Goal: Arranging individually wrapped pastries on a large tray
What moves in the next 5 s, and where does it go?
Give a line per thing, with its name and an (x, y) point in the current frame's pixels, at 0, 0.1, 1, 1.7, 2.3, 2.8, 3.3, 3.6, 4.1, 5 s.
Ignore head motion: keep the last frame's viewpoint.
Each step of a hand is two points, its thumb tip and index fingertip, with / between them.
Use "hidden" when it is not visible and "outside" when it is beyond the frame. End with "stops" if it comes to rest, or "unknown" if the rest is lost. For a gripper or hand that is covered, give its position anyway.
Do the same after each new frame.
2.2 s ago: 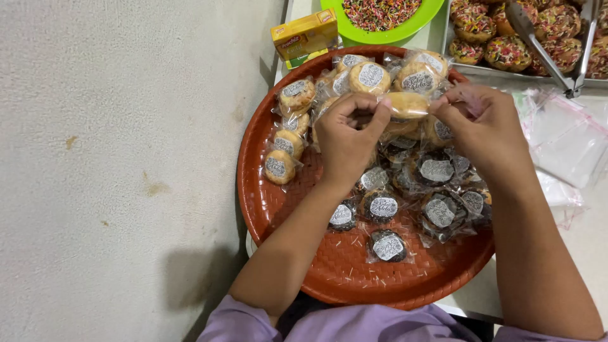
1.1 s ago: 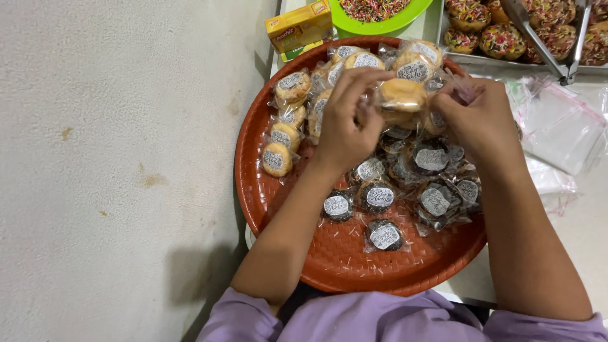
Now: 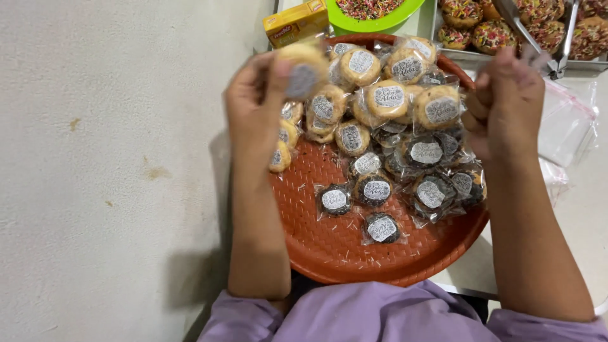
wrapped golden pastry: (299, 72) (274, 98) (271, 148) stops
left hand: (283, 64)/(291, 62) (261, 87)/(266, 86) (322, 164)/(298, 123) (374, 170)/(381, 150) (363, 168)/(369, 153) (358, 169)/(366, 158) (359, 173)/(368, 162) stops
right hand: (505, 49)/(490, 84) (525, 66)/(503, 101) (541, 100)/(514, 137) (556, 48)/(529, 82) (460, 39)/(459, 45) (447, 23)/(447, 31) (407, 14)/(402, 20) (395, 35)/(392, 34) (418, 24)/(395, 23) (428, 15)/(412, 15)

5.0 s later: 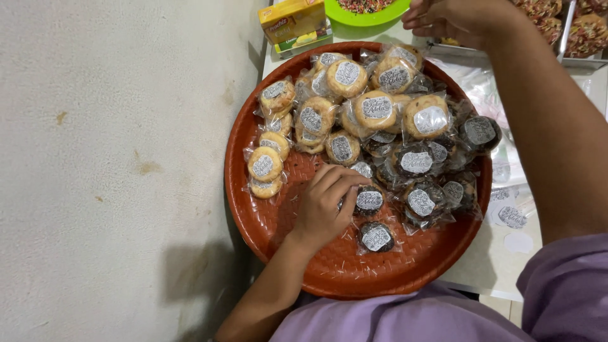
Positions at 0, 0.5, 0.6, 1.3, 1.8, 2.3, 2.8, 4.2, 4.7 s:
wrapped golden pastry: (264, 164) (264, 164) (264, 164) (264, 164) (264, 164) (264, 164) (264, 164) (279, 195) (288, 210)
wrapped golden pastry: (265, 185) (265, 185) (265, 185) (265, 185) (265, 185) (265, 185) (265, 185) (279, 217) (289, 232)
wrapped golden pastry: (273, 146) (273, 146) (273, 146) (273, 146) (273, 146) (273, 146) (273, 146) (273, 146) (280, 173)
wrapped golden pastry: (276, 96) (276, 96) (276, 96) (276, 96) (276, 96) (276, 96) (276, 96) (276, 96) (270, 118)
left hand: (357, 185)/(366, 181) (356, 183)/(366, 181) (357, 184)/(367, 181) (356, 187)/(367, 184) (351, 186)/(363, 182) (351, 186)/(362, 182) (350, 186)/(360, 182) (290, 181)/(268, 162) (291, 167)/(256, 144)
right hand: (424, 19)/(407, 19) (447, 23)/(424, 17) (454, 30)/(422, 23) (416, 44)/(415, 36) (429, 37)/(416, 19) (423, 41)/(419, 21) (446, 24)/(424, 16) (305, 107)/(284, 109) (282, 130)/(258, 101)

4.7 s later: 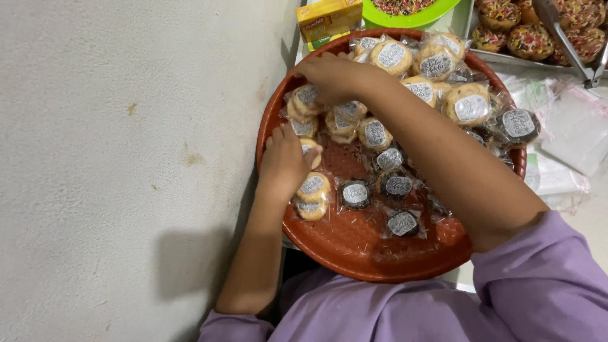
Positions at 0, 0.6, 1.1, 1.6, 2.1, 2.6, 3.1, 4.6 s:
wrapped golden pastry: (309, 153) (304, 158) (304, 158) (306, 158) (289, 134) (286, 124) (286, 123) (279, 123)
wrapped golden pastry: (303, 124) (297, 118) (288, 93) (289, 89) (289, 93) (291, 89) stops
wrapped golden pastry: (347, 110) (347, 110) (347, 110) hidden hidden hidden (333, 110) (291, 128)
wrapped golden pastry: (341, 123) (341, 123) (341, 123) (341, 123) (341, 123) (341, 123) (341, 123) (324, 127)
left hand: (320, 148)/(287, 124) (293, 134)/(282, 109) (275, 106)/(286, 83) (306, 150)/(288, 125) (291, 140)/(282, 129) (286, 129)/(276, 88) (284, 135)/(272, 102) (289, 148)/(291, 129)
right hand: (316, 110)/(295, 81) (313, 111)/(293, 88) (323, 90)/(289, 77) (330, 96)/(298, 74) (328, 87)/(295, 77) (334, 86)/(306, 73) (339, 125)/(328, 102) (339, 133)/(324, 117)

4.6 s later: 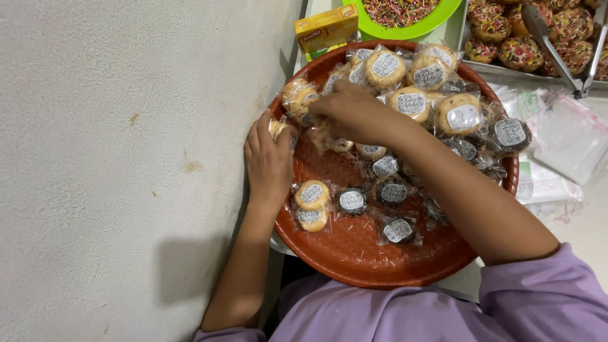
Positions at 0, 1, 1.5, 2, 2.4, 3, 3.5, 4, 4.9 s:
wrapped golden pastry: (312, 195) (312, 195) (312, 195) (312, 195) (310, 198) (273, 174) (267, 177) (266, 169) (264, 171)
wrapped golden pastry: (293, 93) (293, 93) (283, 101) (288, 98) stops
wrapped golden pastry: (320, 133) (301, 137) stops
wrapped golden pastry: (339, 142) (339, 142) (339, 142) (334, 137) (333, 142) (300, 181) (280, 180) (282, 171) (279, 173)
wrapped golden pastry: (371, 147) (371, 147) (371, 147) (371, 147) (371, 147) (371, 147) (371, 147) (359, 140) (290, 180)
left hand: (287, 153)/(288, 134) (301, 148)/(289, 114) (299, 149)/(274, 115) (307, 168)/(287, 143) (318, 213)/(313, 186) (274, 185)/(260, 158) (279, 186)/(260, 157) (288, 181)/(287, 162) (291, 194)/(274, 164)
right hand: (335, 139)/(321, 123) (325, 98)/(287, 78) (324, 100)/(275, 82) (341, 146)/(343, 132) (341, 147)/(332, 122) (303, 177)/(290, 177) (282, 168)/(266, 166) (355, 143)/(351, 137) (291, 175)/(278, 174)

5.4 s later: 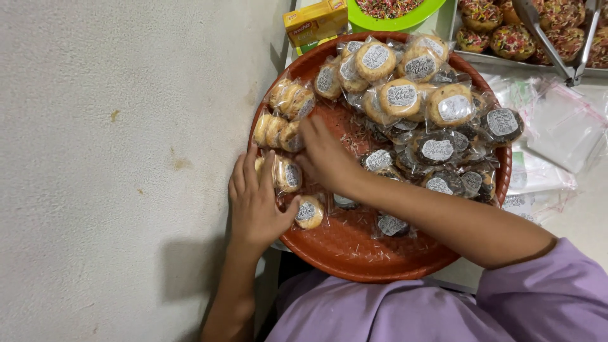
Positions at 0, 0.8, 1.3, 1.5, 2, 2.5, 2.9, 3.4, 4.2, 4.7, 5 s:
wrapped golden pastry: (308, 212) (308, 212) (314, 214) (316, 217) (304, 224) (283, 225) (279, 220) (276, 213) hidden hidden (278, 220)
wrapped golden pastry: (400, 98) (400, 98) (395, 105) (394, 107) (344, 168) (299, 217) (288, 214) stops
left hand: (296, 201)/(272, 154) (297, 188)/(285, 155) (300, 222)/(320, 186) (318, 219)/(319, 187) (294, 222)/(293, 225) (270, 209)/(269, 207) (270, 206)/(261, 203) (301, 220)/(289, 203) (294, 209)/(296, 178) (305, 210)/(298, 166) (304, 200)/(297, 153)
right hand: (304, 163)/(300, 132) (305, 147)/(302, 133) (402, 116)/(405, 81) (408, 113)/(399, 89) (360, 156)/(337, 163) (312, 222)/(276, 205) (296, 224)/(288, 200) (306, 209)/(295, 192) (296, 186)/(294, 142) (297, 182)/(290, 137) (305, 174)/(295, 136)

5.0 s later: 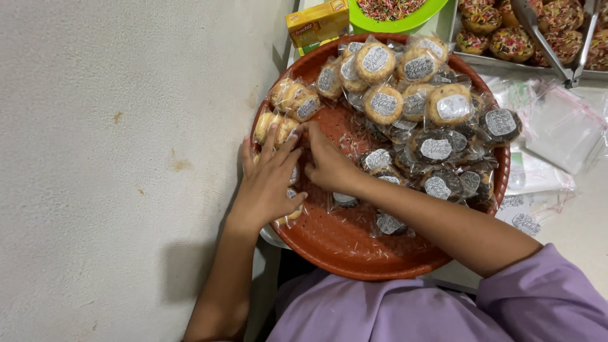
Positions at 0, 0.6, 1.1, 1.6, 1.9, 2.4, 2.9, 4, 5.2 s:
wrapped golden pastry: (449, 105) (448, 102) (311, 190) (301, 201) stops
wrapped golden pastry: (375, 62) (375, 62) (375, 62) (375, 62) (375, 62) (373, 46) (312, 117) (315, 109) (315, 109)
wrapped golden pastry: (352, 72) (352, 72) (352, 72) (352, 72) (352, 72) (352, 72) (352, 72) (352, 71) (304, 131)
left hand: (305, 198)/(298, 151) (292, 178)/(300, 145) (280, 185)/(299, 143) (303, 192)/(302, 139) (302, 199)/(302, 145) (305, 194)/(302, 143) (306, 196)/(303, 146) (307, 191)/(307, 146) (306, 187)/(309, 140)
right hand: (306, 173)/(296, 135) (427, 118)/(452, 79) (329, 208)/(296, 164) (307, 221)/(294, 177) (325, 178)/(316, 145) (363, 73)/(382, 7) (312, 140)/(319, 103) (344, 86)/(345, 63) (310, 148)/(314, 110)

